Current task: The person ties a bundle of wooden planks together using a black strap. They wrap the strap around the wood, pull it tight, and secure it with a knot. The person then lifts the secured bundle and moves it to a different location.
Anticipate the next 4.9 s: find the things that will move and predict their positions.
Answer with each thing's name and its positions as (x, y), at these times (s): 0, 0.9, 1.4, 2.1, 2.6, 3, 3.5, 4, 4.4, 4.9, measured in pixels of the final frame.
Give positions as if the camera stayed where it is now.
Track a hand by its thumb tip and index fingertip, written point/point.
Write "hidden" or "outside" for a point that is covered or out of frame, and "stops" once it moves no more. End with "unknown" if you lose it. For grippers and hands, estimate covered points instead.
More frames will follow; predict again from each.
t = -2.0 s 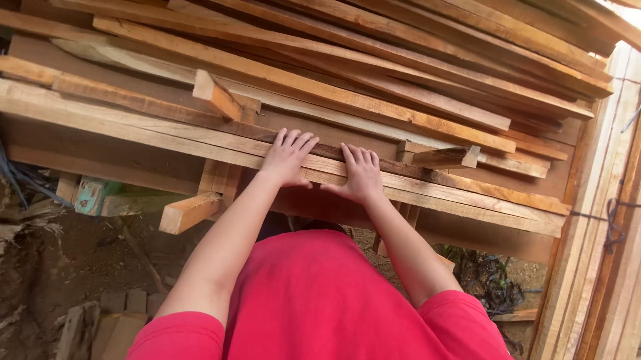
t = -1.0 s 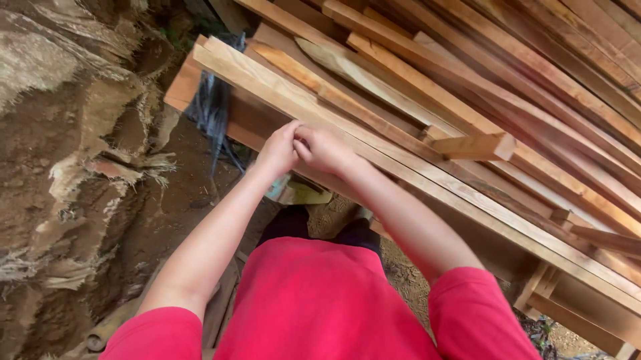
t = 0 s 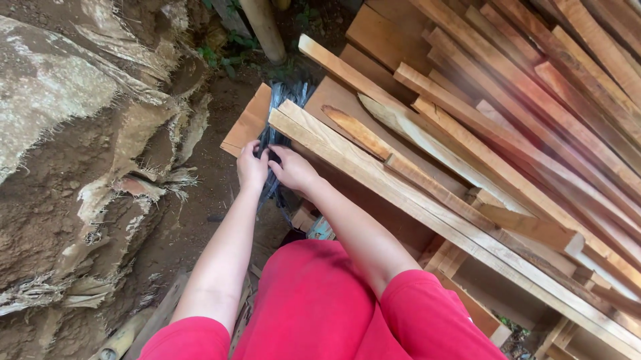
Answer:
black plastic strap: hidden (292, 171) (409, 202) (443, 231) (431, 247) (438, 265) (505, 178) (470, 190) stops
left hand: (268, 151)/(260, 143) (300, 186)/(300, 190) (346, 216)/(348, 214) (371, 201)/(385, 201) (381, 205)/(385, 199) (400, 232)/(399, 225) (452, 234)/(450, 223) (457, 198)/(454, 197) (460, 194)/(458, 192) (458, 193)/(453, 192)
right hand: (269, 162)/(269, 145) (284, 117)/(276, 116) (402, 133)/(397, 134) (426, 185)/(424, 182) (432, 196)/(434, 197) (456, 189)/(451, 187) (471, 187)/(458, 191) (477, 199)/(476, 210) (474, 200)/(474, 203) (478, 202)/(476, 208)

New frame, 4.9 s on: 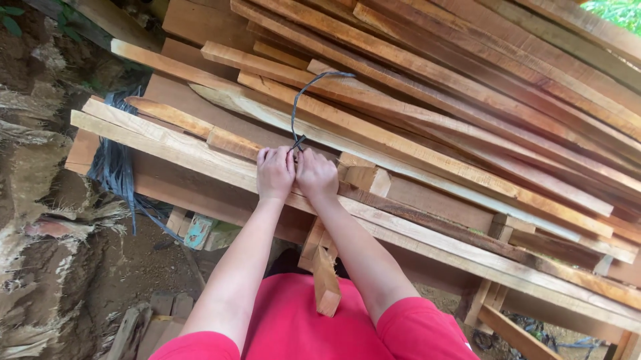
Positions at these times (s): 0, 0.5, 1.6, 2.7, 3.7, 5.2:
black plastic strap: (296, 143) (297, 145) (294, 159) (284, 165) (287, 166) (295, 169)
left hand: (293, 151)/(291, 151) (293, 151)/(289, 153) (306, 140)/(302, 140) (295, 166)/(295, 162) (286, 159)/(290, 157) (291, 186)/(294, 206)
right hand: (299, 154)/(305, 161) (297, 155)/(305, 164) (298, 163)/(293, 159) (297, 162)/(294, 153) (297, 161)/(291, 166) (298, 145)/(295, 154)

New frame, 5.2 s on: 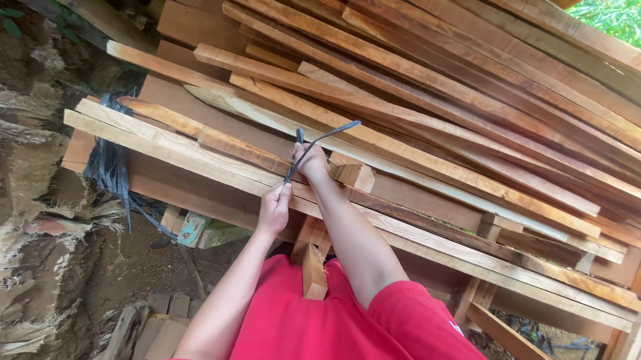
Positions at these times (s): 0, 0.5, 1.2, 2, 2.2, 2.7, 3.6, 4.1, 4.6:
black plastic strap: (292, 168) (294, 171) (290, 173) (295, 145) (296, 165) (293, 173) stops
left hand: (287, 184)/(290, 203) (293, 183)/(295, 199) (265, 153)/(269, 174) (295, 144)/(299, 154) (299, 177)/(301, 191) (304, 192)/(298, 209) stops
right hand: (296, 145)/(294, 153) (299, 164)/(298, 163) (297, 153)/(293, 162) (300, 152)/(292, 158) (296, 147)/(290, 155) (300, 146)/(296, 155) (294, 158)/(291, 160) (297, 148)/(291, 149) (294, 146)/(291, 149)

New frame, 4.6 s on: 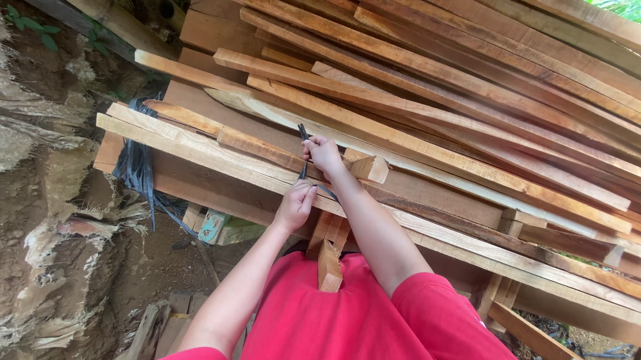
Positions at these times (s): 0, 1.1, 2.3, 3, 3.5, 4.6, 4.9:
black plastic strap: (304, 168) (310, 151) (304, 149) (303, 150) (304, 150) (310, 158) (306, 159)
left hand: (315, 186)/(311, 203) (304, 147)/(309, 147) (303, 150)/(303, 148) (309, 147)/(303, 148) (309, 140)/(305, 142) (319, 142)/(318, 150) (311, 139)/(312, 146)
right hand: (306, 141)/(302, 144) (311, 142)/(306, 145) (310, 150)/(306, 145) (306, 159)/(312, 157) (310, 153)/(318, 154) (321, 157)/(318, 159) (315, 169)/(311, 179)

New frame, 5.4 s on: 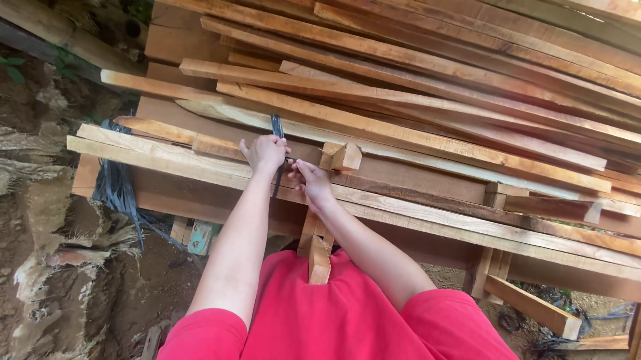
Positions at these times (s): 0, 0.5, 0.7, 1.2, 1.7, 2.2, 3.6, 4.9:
left hand: (284, 141)/(287, 147) (285, 138)/(287, 144) (284, 137)/(286, 144) (286, 131)/(289, 141) (251, 186)/(213, 191) (271, 182)/(270, 187) (310, 187)/(283, 152) (309, 187)/(285, 156)
right hand: (298, 162)/(292, 164) (298, 171)/(293, 176) (293, 179)/(293, 183) (301, 178)/(298, 172) (284, 154)/(285, 155) (276, 153)/(278, 153) (386, 189)/(396, 177) (387, 185)/(393, 178)

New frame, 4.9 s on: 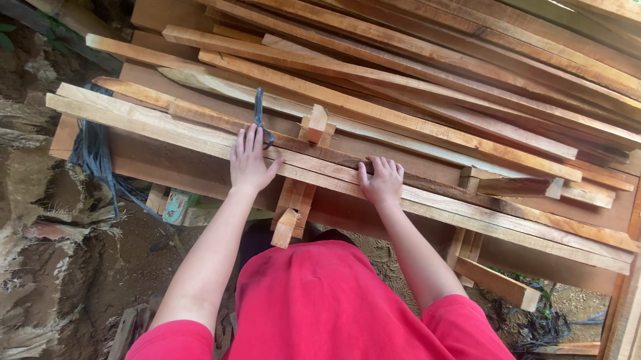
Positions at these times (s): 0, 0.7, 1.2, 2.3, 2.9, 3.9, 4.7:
black plastic strap: hidden hidden hidden (110, 194) (165, 166) (187, 165) (330, 197)
left hand: (283, 162)/(260, 129) (198, 166)/(198, 152) (84, 157)/(89, 155) (93, 174)/(103, 165) (102, 167)/(106, 164) (194, 160)/(210, 158) (330, 194)/(339, 194)
right hand: (362, 165)/(369, 158) (204, 142)/(206, 134) (99, 153)/(103, 147) (113, 153)/(134, 159) (172, 176)/(165, 180) (199, 174)/(186, 186) (323, 224)/(321, 209)

